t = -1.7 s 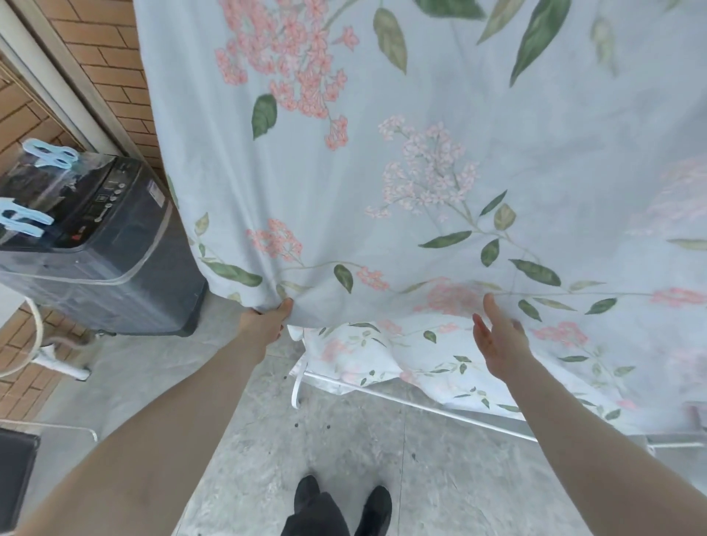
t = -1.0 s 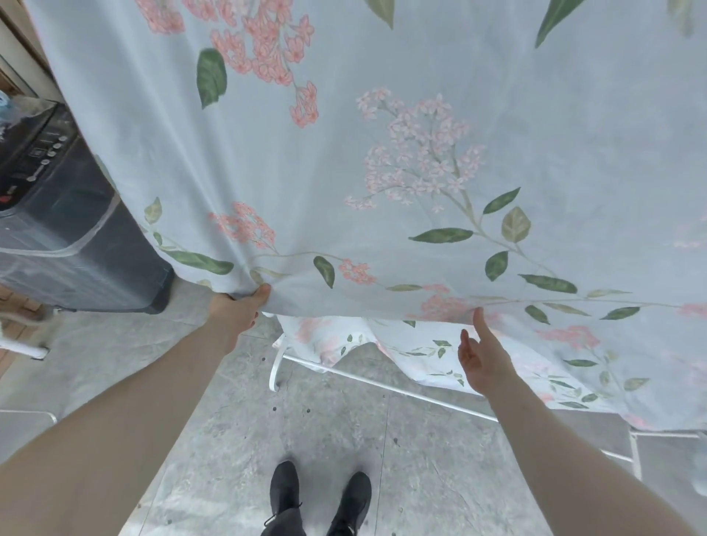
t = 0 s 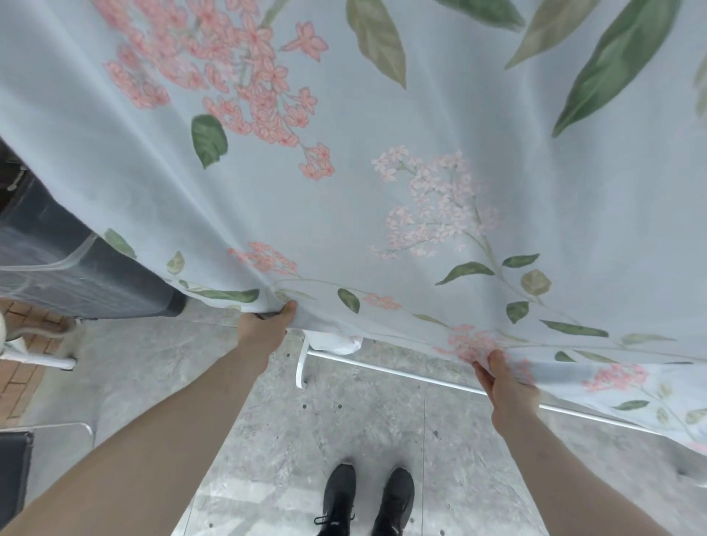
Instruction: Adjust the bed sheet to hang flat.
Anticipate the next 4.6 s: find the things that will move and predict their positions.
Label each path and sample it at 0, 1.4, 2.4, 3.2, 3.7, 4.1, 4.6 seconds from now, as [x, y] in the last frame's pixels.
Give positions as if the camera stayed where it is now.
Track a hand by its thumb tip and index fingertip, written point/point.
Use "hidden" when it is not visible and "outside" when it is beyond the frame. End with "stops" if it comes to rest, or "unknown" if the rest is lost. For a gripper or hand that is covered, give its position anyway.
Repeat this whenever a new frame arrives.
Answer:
pale blue floral bed sheet: [387, 182] [559, 186] [559, 186] outside outside outside outside
left hand: [294, 300]/[282, 311] [442, 395]/[433, 398] [679, 402]/[642, 394] outside/[635, 394] [690, 395]/[636, 381] [649, 394]/[645, 401] [686, 435]/[678, 445]
right hand: [493, 348]/[499, 357] [592, 452]/[605, 452] outside outside outside outside outside

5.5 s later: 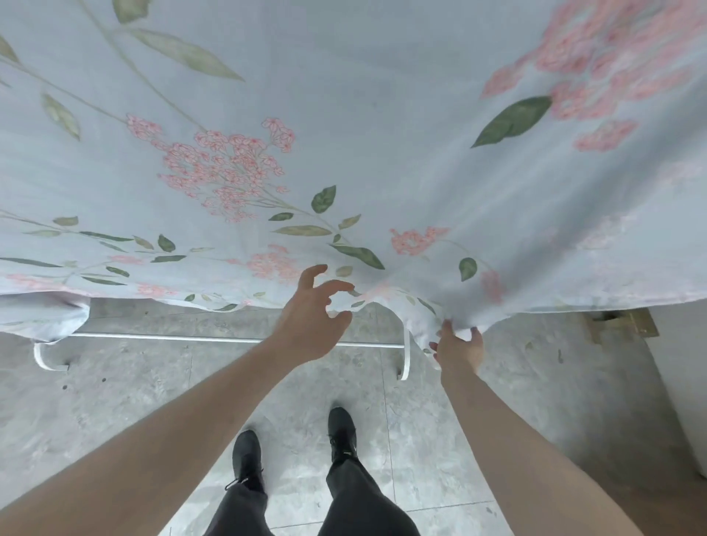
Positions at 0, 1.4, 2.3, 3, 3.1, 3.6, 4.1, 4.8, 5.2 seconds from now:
pale blue floral bed sheet: [353, 160] outside outside outside outside outside outside outside outside
left hand: [348, 310]/[353, 287] [150, 406]/[129, 372] outside outside outside outside outside outside outside
right hand: [448, 320]/[467, 325] [252, 337]/[258, 323] outside outside outside outside outside outside outside

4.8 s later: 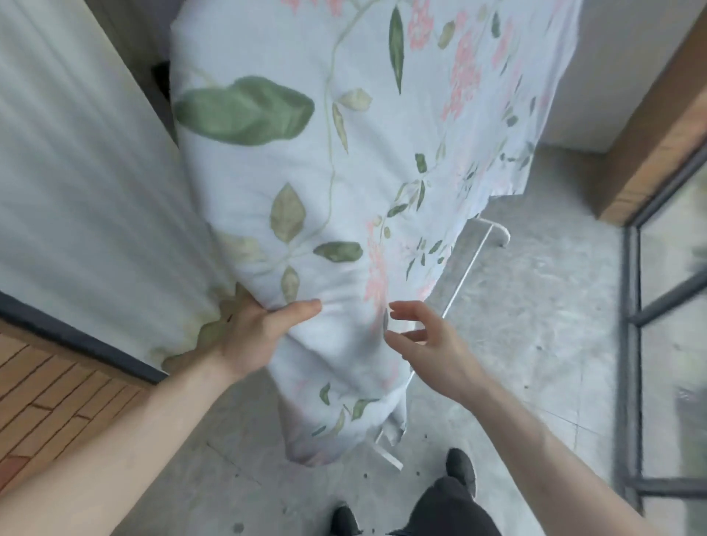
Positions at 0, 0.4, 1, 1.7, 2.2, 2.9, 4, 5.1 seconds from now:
pale blue floral bed sheet: [348, 182] [397, 201] [504, 225] [577, 203] [572, 190] [539, 155] [600, 206] [589, 200]
left hand: [318, 302]/[321, 272] [364, 312]/[369, 283] [497, 390]/[478, 384] outside [415, 359]/[423, 354] [400, 323]/[382, 305] [459, 306]/[471, 306] [411, 320]/[442, 328]
right hand: [388, 334]/[391, 307] [411, 405]/[421, 365] [431, 447]/[469, 405] outside/[543, 511] [494, 502]/[510, 510] [380, 351]/[428, 373] [358, 370]/[370, 402] [371, 509]/[382, 523]

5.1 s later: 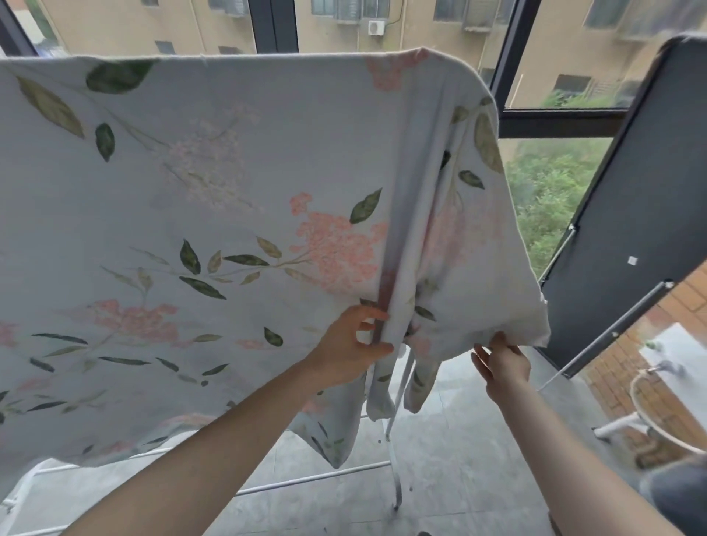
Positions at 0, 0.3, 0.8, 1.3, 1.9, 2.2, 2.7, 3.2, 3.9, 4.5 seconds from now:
pale blue floral bed sheet: [249, 243] [256, 245] [264, 252] [273, 247] [265, 238] [255, 236] [217, 250] stops
left hand: [390, 342]/[386, 317] [416, 335]/[413, 296] [401, 327]/[404, 297] [392, 323]/[393, 297] [381, 329]/[382, 304] [361, 338]/[365, 315] [247, 428]/[246, 405] [117, 502]/[106, 477] outside outside
right hand: [495, 333]/[491, 333] [511, 343]/[502, 356] [456, 333]/[452, 335] [471, 346]/[468, 356] [461, 349]/[452, 359] [441, 363]/[441, 370] [334, 406]/[339, 391] [220, 419]/[221, 399] outside/[9, 489] outside

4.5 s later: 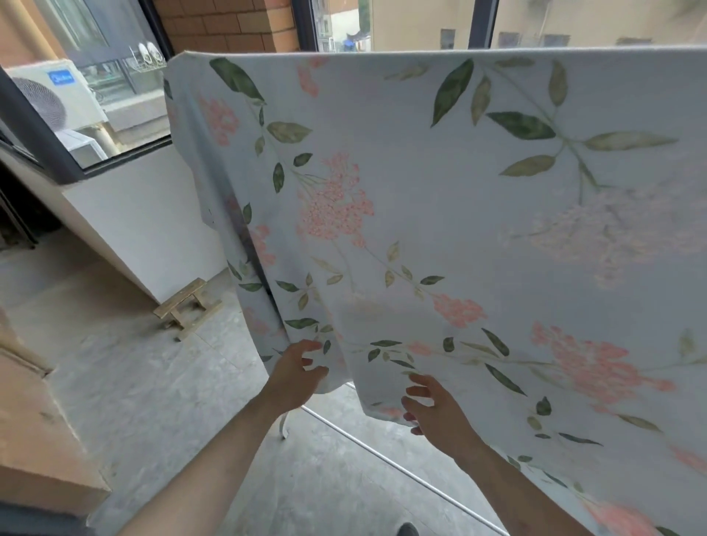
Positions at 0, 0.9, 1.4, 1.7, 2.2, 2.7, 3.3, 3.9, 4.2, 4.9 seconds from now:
pale blue floral bed sheet: [464, 243] [386, 210] [396, 223] [406, 224] [381, 218] [351, 215] [356, 223] [360, 217] [377, 230] [280, 212]
left hand: [327, 367]/[322, 345] [368, 262]/[362, 256] [352, 301]/[344, 282] [357, 311]/[354, 303] [365, 281]/[347, 288] [335, 301]/[325, 306] [322, 329]/[324, 329] [293, 286]/[289, 266] [220, 206]/[207, 185] [167, 95]/[172, 104]
right hand: [403, 398]/[408, 378] [366, 360]/[384, 345] [354, 386]/[374, 374] [362, 394]/[381, 383] [355, 384]/[374, 369] [352, 321]/[342, 318] [344, 295]/[330, 307] [354, 332]/[349, 354] [362, 342]/[358, 357] [238, 66]/[246, 52]

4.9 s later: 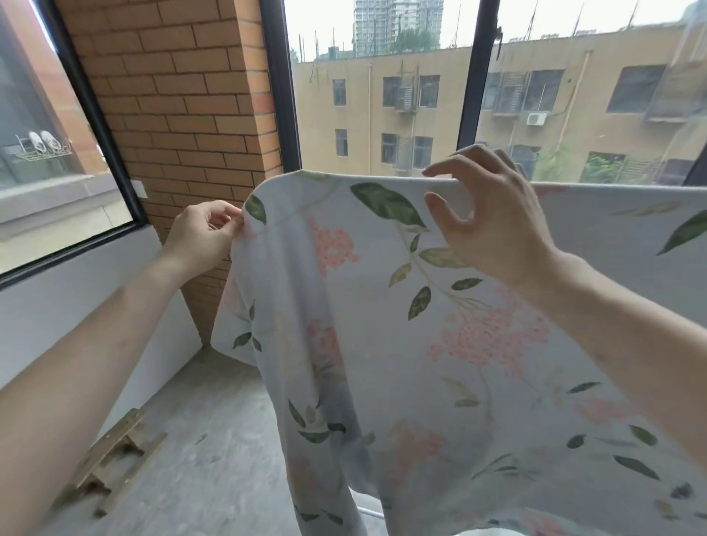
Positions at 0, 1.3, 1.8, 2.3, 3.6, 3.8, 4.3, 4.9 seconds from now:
pale blue floral bed sheet: [464, 354] [460, 351] [450, 342] [469, 350] [511, 336] [536, 339] [582, 349] outside
left hand: [247, 213]/[247, 223] [247, 227]/[259, 231] [227, 176]/[235, 180] [343, 160]/[326, 196] [453, 174]/[406, 202] [454, 172]/[403, 202] [477, 158]/[425, 198] outside
right hand: [432, 194]/[430, 177] [445, 180]/[467, 204] [441, 162]/[480, 199] [451, 154]/[497, 198] [594, 164]/[632, 215] outside outside outside

